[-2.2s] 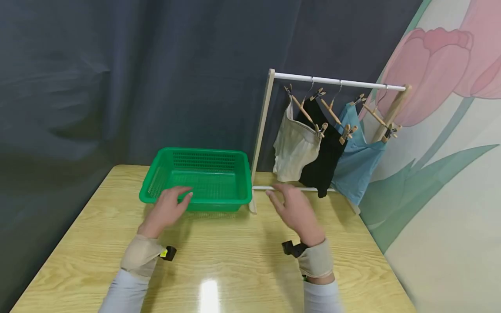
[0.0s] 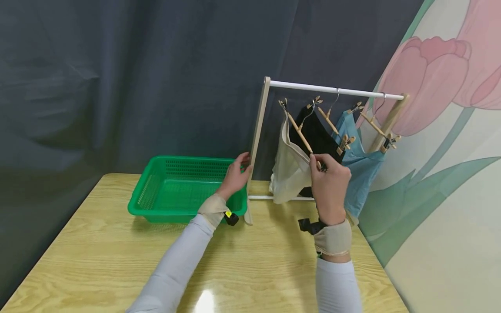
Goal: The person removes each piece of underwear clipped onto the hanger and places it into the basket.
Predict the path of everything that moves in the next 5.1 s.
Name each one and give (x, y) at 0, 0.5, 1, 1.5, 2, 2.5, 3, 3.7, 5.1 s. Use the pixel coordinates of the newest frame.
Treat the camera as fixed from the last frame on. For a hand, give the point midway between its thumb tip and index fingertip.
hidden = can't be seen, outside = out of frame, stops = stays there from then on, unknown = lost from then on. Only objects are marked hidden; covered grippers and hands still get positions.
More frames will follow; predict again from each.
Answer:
cream underwear: (290, 170) (289, 222) (288, 255) (260, 247) (233, 231) (227, 224) (228, 221) (226, 219) (203, 229)
wooden clip hanger: (300, 133) (290, 179) (270, 209) (244, 205) (227, 192) (220, 187) (218, 185) (216, 184) (223, 187)
left hand: (256, 159) (242, 173) (240, 190) (241, 203) (223, 194) (218, 189) (216, 187) (215, 185) (222, 189)
right hand: (317, 156) (317, 203) (311, 231) (287, 220) (275, 192) (271, 183) (271, 182) (270, 182) (251, 185)

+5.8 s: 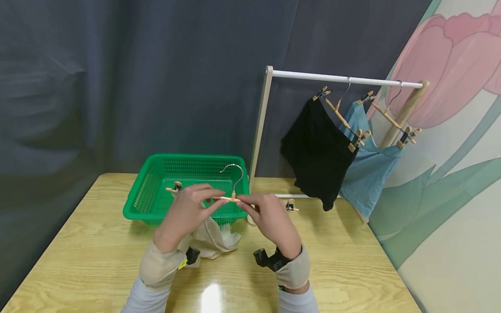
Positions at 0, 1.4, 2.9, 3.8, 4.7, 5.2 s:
cream underwear: (210, 238) (199, 230) (191, 234) (210, 256) stops
wooden clip hanger: (233, 199) (242, 198) (239, 196) (244, 198) (304, 198) (325, 170)
left hand: (232, 200) (202, 188) (199, 186) (209, 184) (236, 177) (255, 159)
right hand: (241, 204) (251, 200) (248, 200) (252, 200) (310, 201) (332, 172)

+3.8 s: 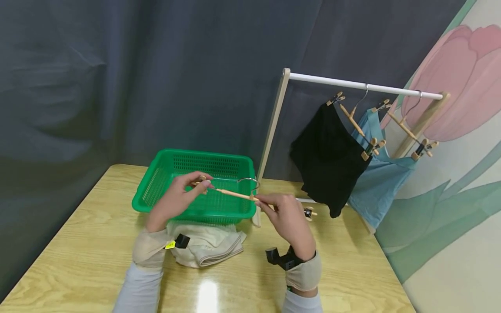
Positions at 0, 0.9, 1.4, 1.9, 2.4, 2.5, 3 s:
wooden clip hanger: (251, 198) (312, 204) (336, 177) (336, 133) (330, 113) (329, 113) (322, 115)
left hand: (217, 182) (245, 177) (264, 160) (270, 154) stops
right hand: (260, 201) (318, 207) (343, 180) (345, 143) (339, 120) (338, 120) (332, 122)

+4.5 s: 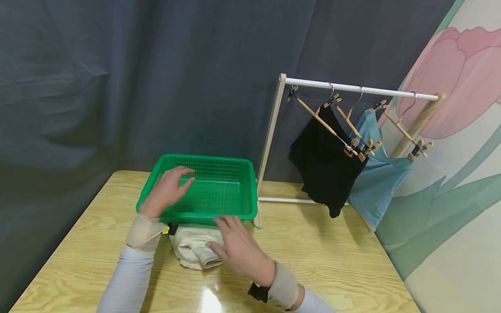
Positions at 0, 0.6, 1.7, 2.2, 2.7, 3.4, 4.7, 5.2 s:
cream underwear: (197, 247) (195, 243) (199, 250) (190, 257) (198, 205) (219, 175) (218, 197) (214, 200)
left hand: (201, 176) (156, 181) stops
right hand: (217, 228) (206, 243) (214, 247) (212, 246) (225, 201) (236, 171) (237, 188) (235, 194)

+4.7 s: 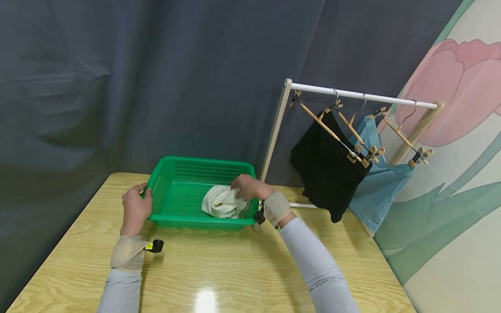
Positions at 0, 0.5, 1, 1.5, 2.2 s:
left hand: (153, 185) (153, 184) (156, 184) (201, 181) (262, 172)
right hand: (238, 192) (236, 198) (245, 201) (289, 188) (374, 132)

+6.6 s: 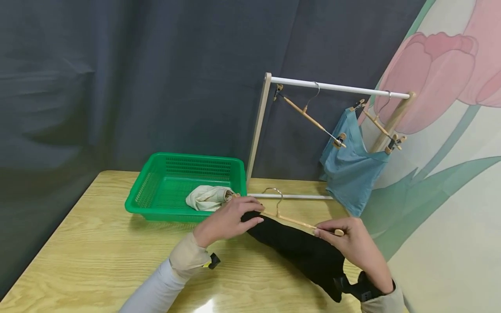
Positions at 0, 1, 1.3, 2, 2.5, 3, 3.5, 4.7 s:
black underwear: (300, 250) (237, 223) (233, 220) (230, 220) (230, 221) (226, 226) (216, 232) (219, 235)
wooden clip hanger: (279, 217) (233, 194) (228, 191) (223, 190) (223, 191) (225, 191) (225, 191) (237, 199)
left hand: (270, 216) (231, 196) (225, 195) (219, 192) (219, 192) (221, 192) (222, 192) (235, 200)
right hand: (318, 232) (283, 192) (280, 188) (275, 191) (275, 191) (277, 191) (276, 188) (244, 202)

